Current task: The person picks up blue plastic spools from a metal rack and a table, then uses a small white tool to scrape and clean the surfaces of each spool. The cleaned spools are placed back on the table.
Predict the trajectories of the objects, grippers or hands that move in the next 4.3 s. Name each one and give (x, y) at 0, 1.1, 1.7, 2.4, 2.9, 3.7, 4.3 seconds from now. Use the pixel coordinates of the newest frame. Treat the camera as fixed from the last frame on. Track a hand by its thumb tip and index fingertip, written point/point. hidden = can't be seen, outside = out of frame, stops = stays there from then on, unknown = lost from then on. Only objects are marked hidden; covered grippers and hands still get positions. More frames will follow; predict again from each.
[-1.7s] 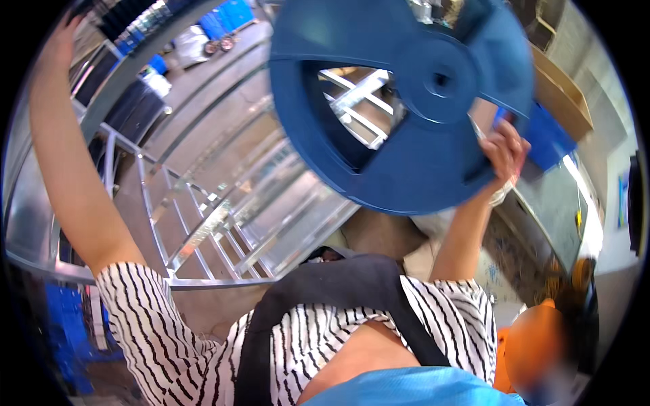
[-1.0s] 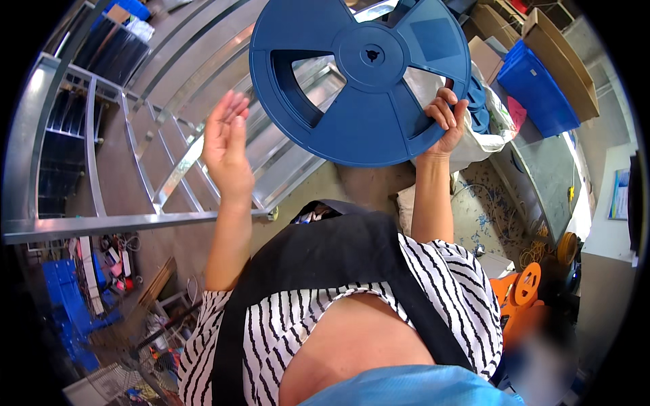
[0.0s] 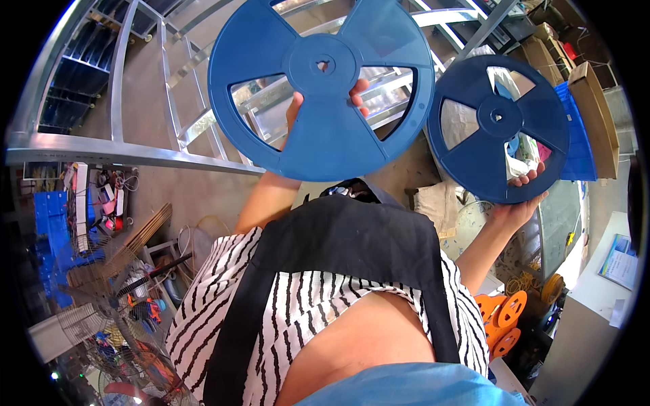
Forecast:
blue plastic spool: (322, 67) (298, 72) (304, 71) (319, 69) (306, 68) hidden hidden
blue plastic spool: (499, 119) (473, 69) (439, 49) (318, 57) (302, 53) hidden hidden
left hand: (294, 91)/(349, 71) (280, 93)/(325, 80) (314, 94)/(324, 78) (312, 97)/(359, 67) (282, 114)/(342, 59) unknown
right hand: (548, 193)/(540, 164) (516, 138)/(514, 122) (501, 111)/(490, 91) (421, 143)/(427, 106) (463, 99)/(456, 78) (414, 90)/(403, 78) (388, 62)/(378, 55)

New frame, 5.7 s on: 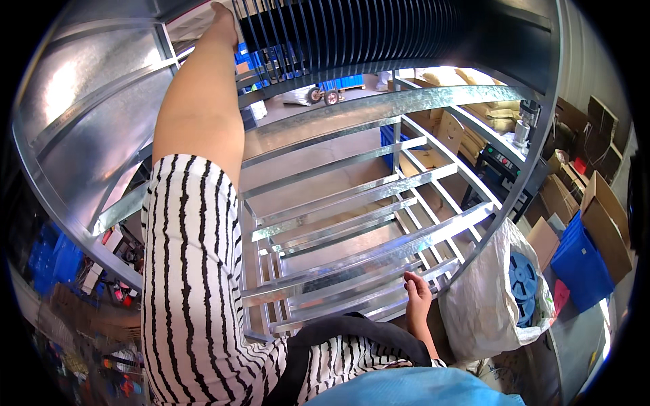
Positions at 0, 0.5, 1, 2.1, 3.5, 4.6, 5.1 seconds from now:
left hand: (217, 2)/(242, 18) outside unknown
right hand: (410, 281)/(407, 274) (402, 309)/(403, 300) outside outside unknown

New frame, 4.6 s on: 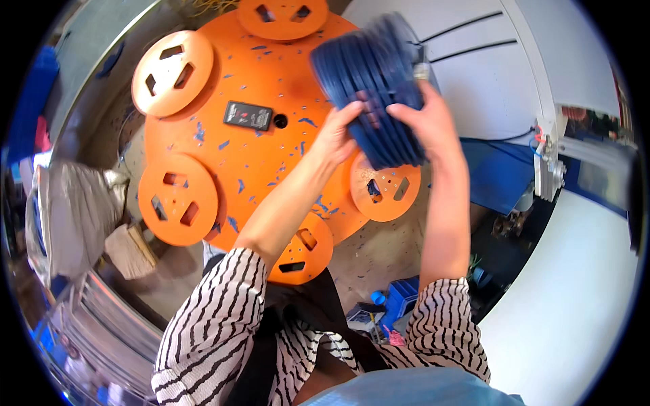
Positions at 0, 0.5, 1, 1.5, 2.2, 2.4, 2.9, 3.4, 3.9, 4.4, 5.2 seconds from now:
small white-handled scraper knife: (421, 65) (249, 58) (154, 245) (175, 273) (230, 189) (227, 212) (168, 326) (130, 343) (135, 361) (163, 313) (178, 364)
stack of blue plastic spools: (374, 93) (146, 169) (130, 215) (148, 228) (149, 310) stops
blue plastic spool: hidden hidden (165, 197) (179, 217) (153, 216) (148, 248) (149, 350) (138, 359) (152, 355) (166, 332) (131, 347)
left hand: (360, 103)/(368, 95) (223, 129)/(240, 109) (156, 241)/(164, 227) (148, 247)/(167, 236) (116, 223)/(112, 211) (110, 266)/(110, 248) (120, 358)/(107, 351) (126, 371)/(118, 366) (152, 356)/(150, 353) (156, 336)/(155, 332) (139, 357)/(142, 342)
right hand: (391, 109)/(403, 82) (223, 153)/(235, 106) (168, 269)/(154, 259) (186, 292)/(168, 276) (205, 211)/(211, 197) (205, 229)/(208, 218) (172, 324)/(167, 314) (141, 341)/(134, 333) (151, 357)/(141, 348) (174, 317)/(167, 305) (189, 370)/(168, 351)

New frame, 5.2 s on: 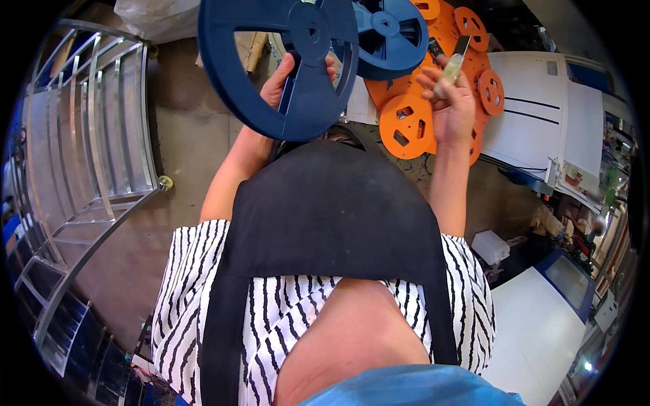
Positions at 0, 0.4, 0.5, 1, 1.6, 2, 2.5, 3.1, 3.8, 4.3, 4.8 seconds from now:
small white-handled scraper knife: (453, 67) (353, 94) (379, 91) (389, 92) (438, 75) (414, 38) (425, 46) (439, 51) (411, 58) outside outside
blue plastic spool: (303, 39) (318, 41) (333, 44) (337, 39) (327, 20) (336, 20) (347, 30) (352, 33) (346, 28) (340, 26) (326, 35)
left hand: (290, 54)/(322, 48) (312, 59)/(345, 61) (330, 64)/(353, 60) (335, 61)/(357, 57) (311, 37)/(368, 38) (317, 36)/(381, 42) (336, 51)/(387, 50) (336, 53)/(399, 59) (339, 56)/(398, 60) (361, 61)/(382, 38) (331, 66)/(373, 58)
right hand: (445, 79)/(446, 58) (367, 87)/(376, 89) (375, 84)/(391, 90) (382, 88)/(403, 92) (429, 74)/(430, 73) (410, 40)/(407, 36) (419, 48)/(416, 47) (434, 52)/(425, 49) (404, 64)/(406, 60) outside/(473, 3) outside

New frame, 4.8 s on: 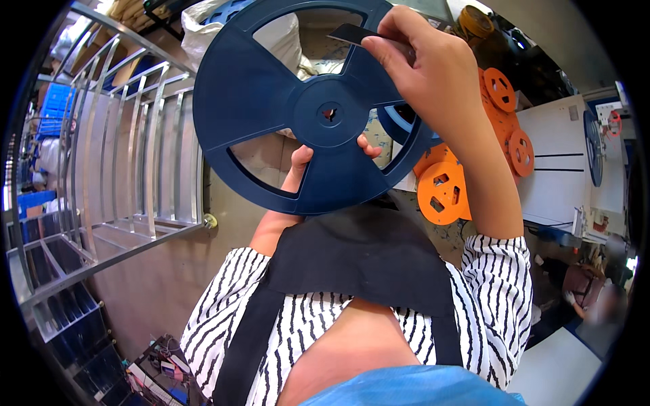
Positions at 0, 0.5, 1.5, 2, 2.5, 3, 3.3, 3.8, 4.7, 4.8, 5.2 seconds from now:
small white-handled scraper knife: (366, 39) (376, 58) (392, 89) (433, 222) (439, 263) (449, 232) (452, 197) (413, 129) (489, 102) (480, 107) (451, 86)
blue plastic spool: (326, 114) (311, 98) (291, 108) (432, 202) (446, 190) stops
blue plastic spool: (404, 112) (404, 112) (404, 112) (404, 112) (404, 112) (436, 82) (451, 75) (404, 87) (338, 72) (338, 73) (352, 92)
left hand: (314, 146)/(362, 134) (325, 138)/(342, 98) (326, 120)/(318, 78) (428, 200)/(453, 183) (446, 194)/(463, 187) (389, 97)/(412, 78) (407, 100)/(414, 68) (399, 109)/(396, 78) (330, 105)/(381, 87) (324, 106)/(382, 83) (333, 125)/(407, 105)
right hand: (370, 40)/(391, 36) (460, 26)/(445, 28) (406, 91)/(409, 107) (460, 249)/(455, 245) (449, 253)/(444, 257) (454, 227)/(449, 230) (454, 200)/(450, 202) (408, 133)/(418, 133) (482, 101)/(478, 100) (470, 107)/(464, 107) (446, 89)/(441, 86)

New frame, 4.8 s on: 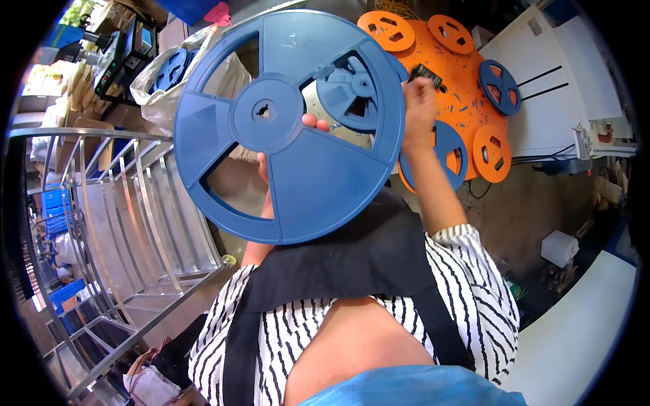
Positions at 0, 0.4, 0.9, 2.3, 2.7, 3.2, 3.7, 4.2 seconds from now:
small white-handled scraper knife: (414, 77) (365, 78) (351, 96) (288, 132) (280, 159) (308, 149) (481, 170) (483, 235)
blue plastic spool: (266, 112) (288, 127) (288, 140) (257, 133) (263, 138) (275, 126) (362, 92) (486, 150)
left hand: (255, 156)/(299, 109) (263, 174)/(321, 124) (271, 187)/(314, 133) (315, 147)/(299, 96) (314, 150)/(298, 99) (318, 147)/(305, 101) (349, 120)/(384, 104) (458, 166)/(465, 142)
right hand: (405, 82)/(399, 84) (362, 84)/(355, 84) (343, 109)/(341, 107) (298, 130)/(313, 138) (287, 155)/(312, 162) (324, 143)/(344, 155) (488, 163)/(480, 165) (491, 229)/(485, 228)

